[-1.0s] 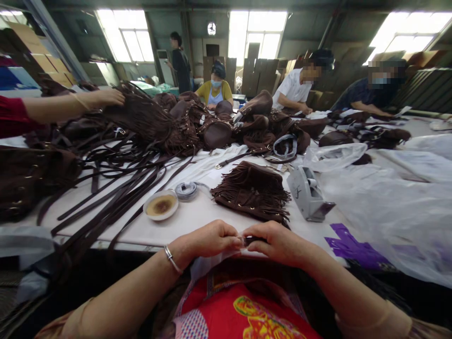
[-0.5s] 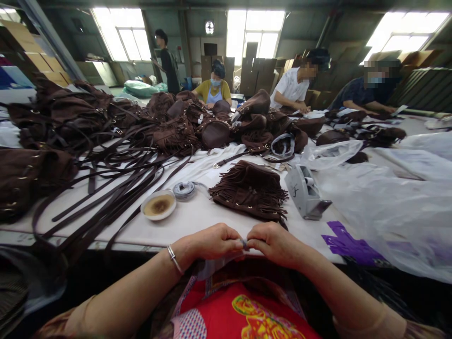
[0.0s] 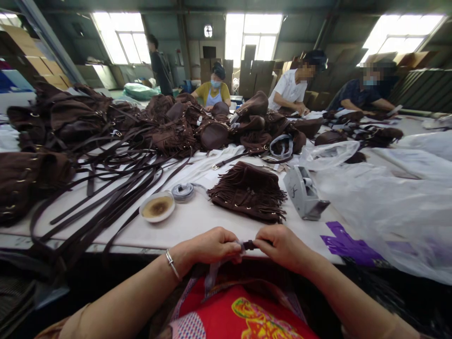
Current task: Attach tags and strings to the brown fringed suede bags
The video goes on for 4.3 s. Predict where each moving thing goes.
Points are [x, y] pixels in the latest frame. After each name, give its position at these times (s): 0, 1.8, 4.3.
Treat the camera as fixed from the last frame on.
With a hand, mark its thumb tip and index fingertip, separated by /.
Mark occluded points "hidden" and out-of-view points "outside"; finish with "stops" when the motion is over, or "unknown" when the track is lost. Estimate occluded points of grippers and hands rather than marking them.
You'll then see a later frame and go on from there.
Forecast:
tissue-wrapped bag strap: [241, 248] [218, 216] [249, 234]
left hand: [240, 250]/[241, 262] [253, 227]/[253, 231] [247, 245]/[244, 242]
right hand: [256, 242]/[260, 250] [275, 234]/[273, 224] [254, 243]/[247, 239]

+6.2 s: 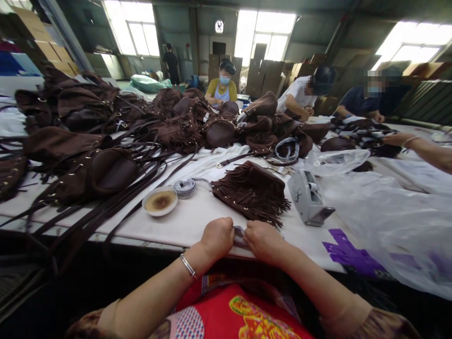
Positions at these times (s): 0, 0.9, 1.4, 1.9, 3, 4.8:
left hand: [231, 229]/[231, 231] [240, 231]/[238, 231] [240, 243]/[241, 245] [252, 247]/[248, 241] [240, 246]/[239, 245] unknown
right hand: [245, 238]/[250, 243] [249, 248]/[243, 247] [255, 241]/[246, 235] [249, 242]/[253, 243] [243, 247]/[249, 244] [265, 166]/[272, 160]

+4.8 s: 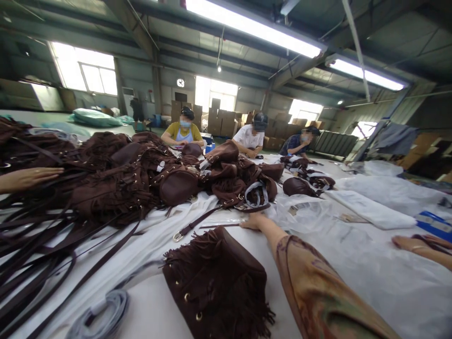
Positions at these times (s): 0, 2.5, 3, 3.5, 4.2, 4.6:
tan paper strip: hidden hidden hidden [271, 264] [281, 296] [290, 324]
right hand: [241, 225]/[247, 213] [239, 215]/[241, 211] [246, 236]/[247, 234] [284, 264]/[278, 266] unknown

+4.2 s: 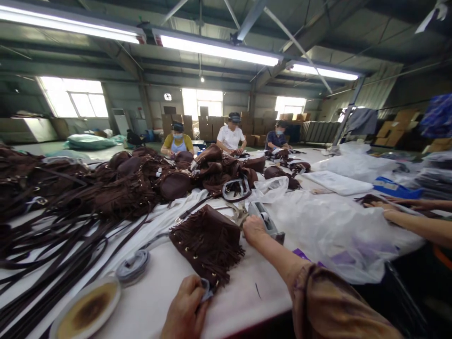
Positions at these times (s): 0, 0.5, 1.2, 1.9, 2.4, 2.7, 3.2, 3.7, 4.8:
tissue-wrapped bag strap: [205, 289] [207, 287] [215, 284] [220, 289] [216, 298] [215, 295] [216, 297] [212, 298] [212, 300]
tan paper strip: [249, 240] [253, 254] [239, 300] [231, 304] [213, 285] [216, 296] [228, 319] [211, 293] [225, 329]
left hand: [204, 299]/[208, 300] [207, 296]/[209, 297] [221, 284]/[217, 295] [226, 287]/[222, 301] [220, 301]/[222, 306] [220, 298]/[218, 307] [220, 304]/[217, 314] [219, 306]/[213, 317] [219, 317]/[220, 314]

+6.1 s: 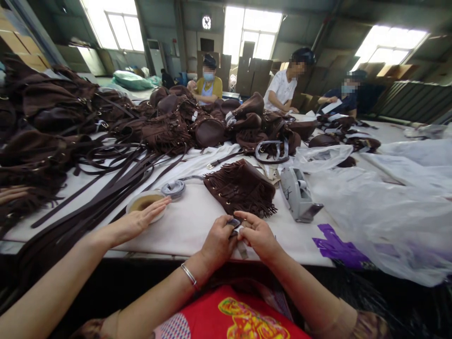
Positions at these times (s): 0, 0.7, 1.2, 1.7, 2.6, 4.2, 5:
left hand: [236, 233]/[241, 227] [235, 232]/[241, 227] [239, 228]/[232, 232] [236, 238]/[235, 242] [236, 238]/[239, 242] [236, 239]/[235, 247] [242, 237]/[243, 236]
right hand: [239, 231]/[234, 215] [279, 180]/[273, 172] [256, 252]/[241, 241] [240, 232]/[237, 238] [234, 231]/[236, 234] [245, 245]/[236, 232] unknown

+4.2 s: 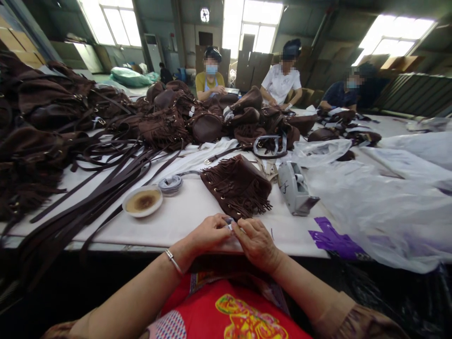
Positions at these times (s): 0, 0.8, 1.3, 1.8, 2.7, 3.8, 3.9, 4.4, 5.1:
tissue-wrapped bag strap: [230, 225] [235, 224] [235, 224] [235, 225] [235, 226] [235, 224] [236, 223] [241, 223] [273, 212]
left hand: [231, 232]/[230, 239] [237, 230]/[238, 229] [236, 230]/[238, 228] [235, 232]/[238, 231] [234, 234]/[237, 231] [239, 225]/[240, 235] [239, 224]/[240, 234] [242, 219]/[246, 226] [230, 195]/[232, 189]

